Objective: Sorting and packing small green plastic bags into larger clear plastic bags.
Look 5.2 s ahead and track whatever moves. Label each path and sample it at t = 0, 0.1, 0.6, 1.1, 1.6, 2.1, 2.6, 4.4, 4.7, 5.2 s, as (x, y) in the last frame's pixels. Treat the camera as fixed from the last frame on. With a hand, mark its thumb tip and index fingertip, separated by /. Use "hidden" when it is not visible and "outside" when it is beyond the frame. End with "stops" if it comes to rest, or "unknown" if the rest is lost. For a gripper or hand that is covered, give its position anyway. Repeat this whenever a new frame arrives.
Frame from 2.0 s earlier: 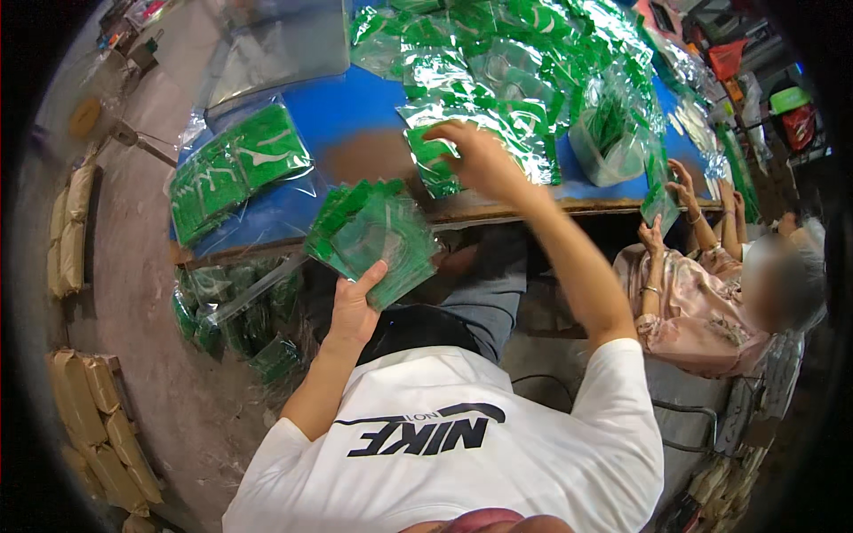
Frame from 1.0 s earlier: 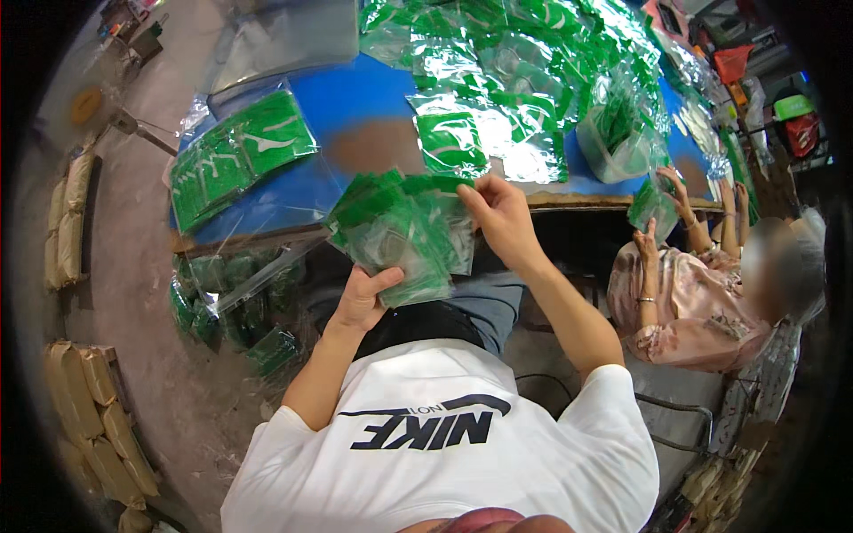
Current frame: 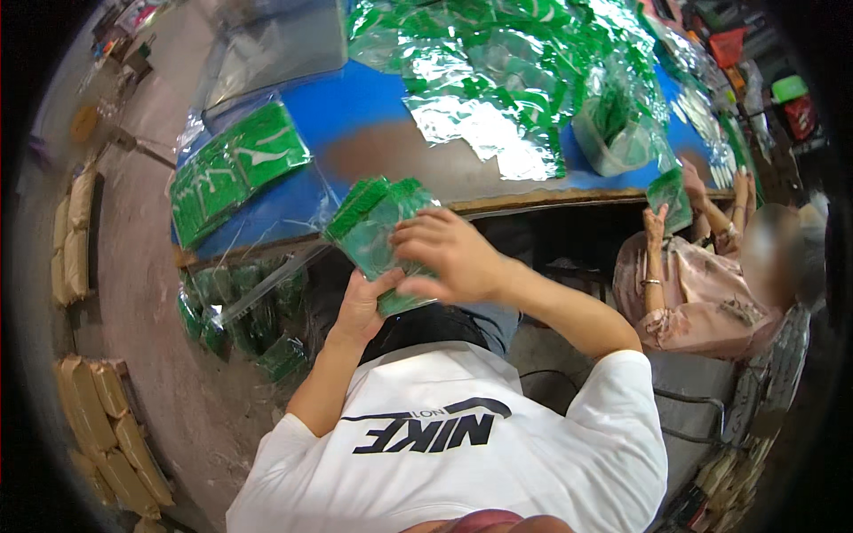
stack of green-topped clear pouches: (384, 243) (395, 241) (371, 239) (366, 243) (379, 236) (377, 243) (381, 233) (368, 232) (361, 239) (381, 203)
small green and clear pouch: (446, 120) (446, 120) (443, 121) (437, 161) hidden hidden hidden hidden hidden hidden
small green and clear pouch: (530, 153) (530, 153) (530, 153) (530, 153) (533, 153) (482, 155) hidden hidden hidden hidden
left hand: (393, 268)/(396, 244) (400, 274)/(398, 243) (372, 280)/(371, 246) (358, 285)/(361, 254) (371, 274)/(379, 246) (373, 282)/(376, 252) (371, 274)/(383, 247) (350, 275)/(374, 241) (344, 281)/(369, 244) (367, 249)/(379, 218)
right hand: (407, 290)/(405, 246) (439, 187)/(454, 149) (419, 148)/(432, 131) (433, 232)/(438, 174) (489, 171)/(516, 154) (473, 208)/(488, 158) (440, 124)/(452, 97) (444, 198)/(439, 197) (451, 172)/(453, 196) (436, 202)/(445, 177)

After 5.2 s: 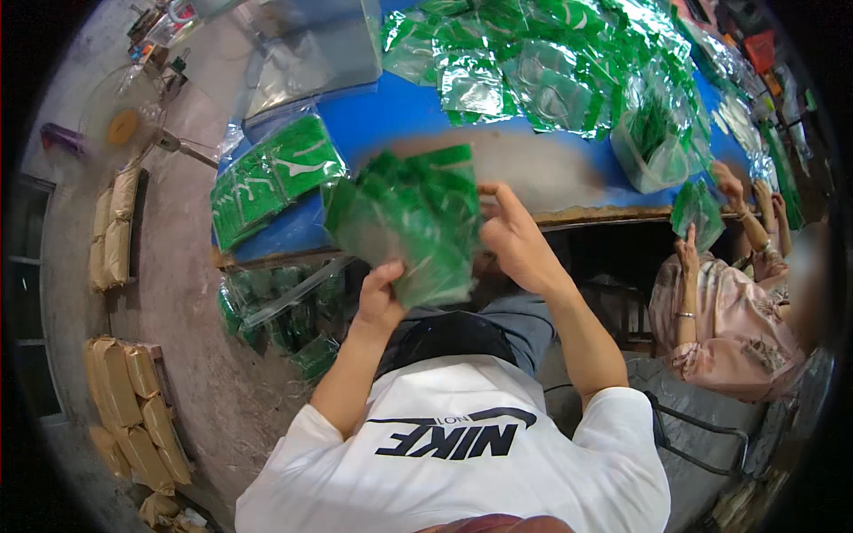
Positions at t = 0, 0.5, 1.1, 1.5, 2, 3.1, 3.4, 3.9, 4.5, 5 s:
stack of green-topped clear pouches: (407, 224) (415, 151) (418, 158) (427, 151) (443, 162) (443, 143) (457, 170) (452, 186) (436, 278) (441, 249)
left hand: (393, 267)/(407, 235) (420, 201)/(388, 136) (430, 204)/(386, 125) (440, 202)/(390, 125) (454, 210)/(398, 131) (444, 185)/(433, 154) (448, 212)/(417, 149) (463, 222)/(439, 158) (383, 251)/(380, 222) (303, 272)/(299, 230)
right hand: (457, 226)/(468, 198) (426, 199)/(453, 121) (423, 202)/(446, 135) (433, 207)/(452, 141) (451, 217)/(443, 167) (443, 172)/(444, 151) (467, 193)/(488, 133) (460, 202)/(453, 123) (423, 311)/(419, 244) (458, 224)/(446, 221)

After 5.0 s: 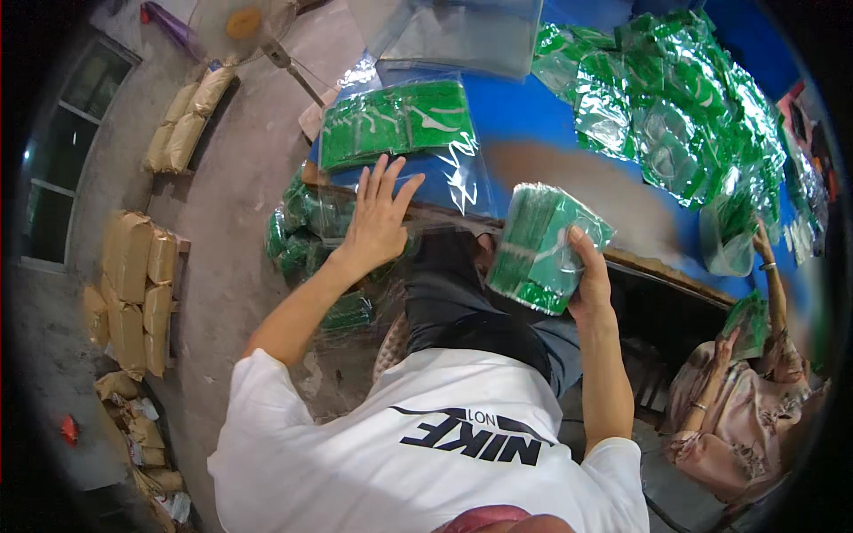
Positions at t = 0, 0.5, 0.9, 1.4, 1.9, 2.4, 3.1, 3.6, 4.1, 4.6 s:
stack of green-topped clear pouches: (545, 248) (524, 227) (527, 226) (477, 187) (414, 148) (436, 135) hidden hidden hidden hidden
large clear bag of green pouches: (396, 127) (411, 135) (416, 138) (426, 140) (400, 147) (430, 152) (465, 174) (473, 165) (481, 165) (485, 147)
left hand: (399, 216)/(417, 176) (451, 189)/(452, 179) (464, 172)/(461, 166) (483, 160)/(482, 155) (500, 125)/(492, 123) (403, 146)/(415, 115) (450, 145)/(432, 105) (467, 123)/(462, 100) (460, 136)/(463, 109) (504, 178)/(513, 127)
right hand: (572, 231)/(556, 226) (538, 207)/(531, 201) (533, 198)/(525, 199) (480, 155)/(462, 160) (519, 141)/(472, 134) (470, 116)/(433, 118) (526, 134)/(537, 164) (522, 126)/(522, 151) (512, 190)/(521, 193) (629, 226)/(657, 211)

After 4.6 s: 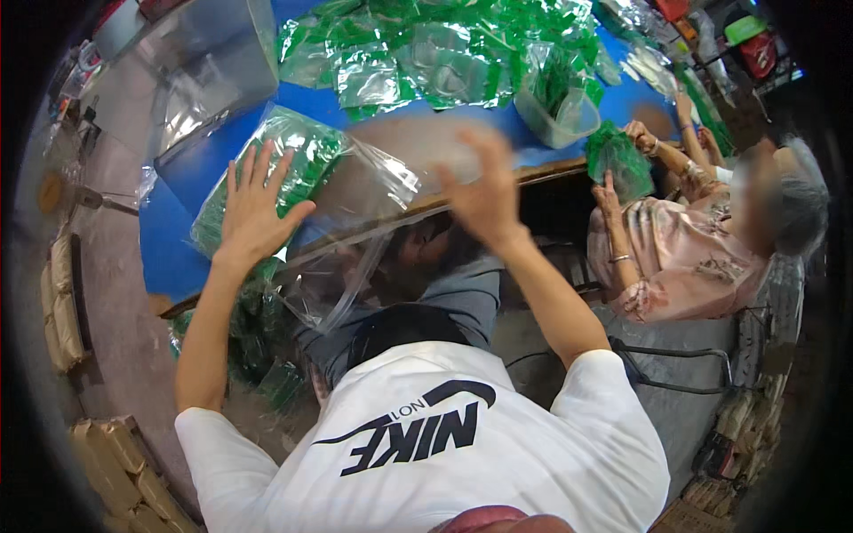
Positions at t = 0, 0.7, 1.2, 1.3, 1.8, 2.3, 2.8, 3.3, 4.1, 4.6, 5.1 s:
stack of green pouches with white markings: (553, 83) (575, 67) (394, 148) (392, 128) (396, 134) (395, 142) (396, 137) (377, 143) (420, 138) (425, 146) (313, 259)
large clear bag of green pouches: (277, 183) (233, 187) (228, 191) (228, 191) (228, 191) (228, 191) (228, 191) (228, 191) (228, 191) (224, 197) (237, 185)
left hand: (305, 202)/(288, 150) (289, 192)/(249, 119) (394, 178)/(378, 115) (396, 173)/(373, 109) (399, 184)/(369, 113) (397, 190)/(377, 127) (394, 186)/(385, 140) (348, 161)/(358, 133) (293, 243)/(254, 184) (248, 262)/(241, 242) (241, 220)/(237, 212)
right hand: (442, 169)/(462, 138) (593, 69)/(589, 66) (398, 187)/(411, 116) (391, 178)/(410, 107) (403, 182)/(414, 115) (399, 196)/(415, 129) (399, 195)/(407, 131) (388, 179)/(435, 111) (442, 162)/(446, 121) (432, 165)/(477, 111) (321, 241)/(312, 230)

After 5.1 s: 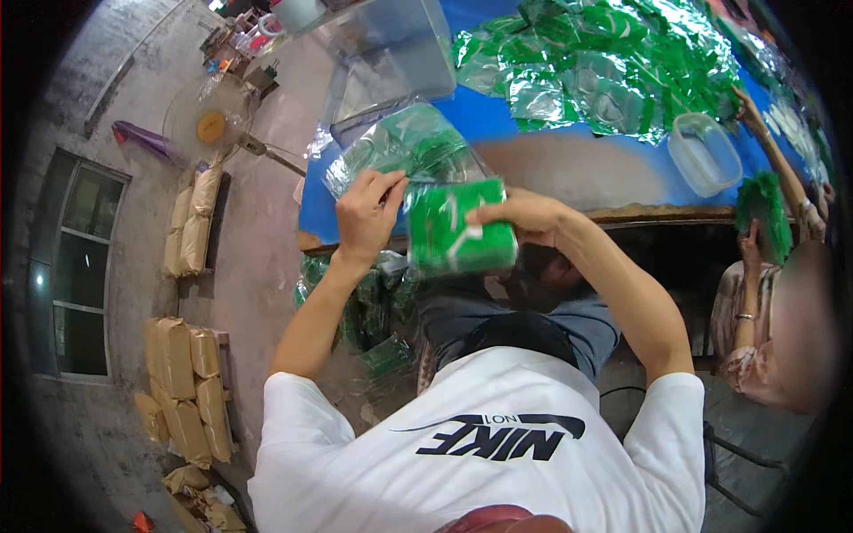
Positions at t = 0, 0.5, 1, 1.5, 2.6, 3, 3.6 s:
stack of green pouches with white markings: (460, 228) (458, 163) (437, 155) hidden hidden hidden hidden
large clear bag of green pouches: (404, 155) (406, 159) (428, 178) (448, 176) (465, 183) (463, 185) (484, 174)
left hand: (402, 183)/(400, 175) (448, 164)/(447, 157) (376, 137)/(387, 132) (393, 146)/(410, 135) (441, 219)/(424, 152) (438, 226)/(426, 154) (447, 209)/(444, 140)
right hand: (469, 218)/(463, 210) (455, 159)/(458, 149) (437, 142)/(459, 134) (471, 171)/(501, 148) (489, 225)/(494, 235) (515, 166)/(515, 159) (537, 135)/(540, 142)

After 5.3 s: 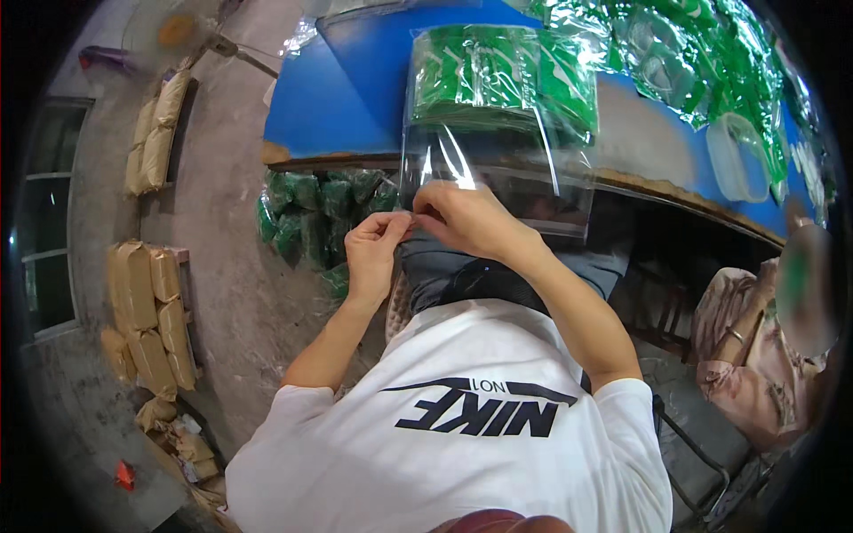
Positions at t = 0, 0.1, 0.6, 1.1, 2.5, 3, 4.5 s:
large clear bag of green pouches: (501, 93) (504, 88) (517, 86) (524, 90) (494, 62) (471, 120) (481, 145)
thin adhesive backing strip: (460, 227) (485, 224) (648, 270) hidden hidden hidden hidden
left hand: (397, 215)/(404, 213) (366, 156)/(382, 141) (443, 71)/(420, 56) (397, 156)/(411, 142) outside (313, 124)/(333, 138) (433, 140)/(357, 127)
right hand: (423, 223)/(424, 212) (428, 220)/(431, 212) (653, 313)/(650, 315) (627, 194)/(625, 177) (627, 12)/(620, 13) (589, 140)/(589, 172) (530, 103)/(592, 78)

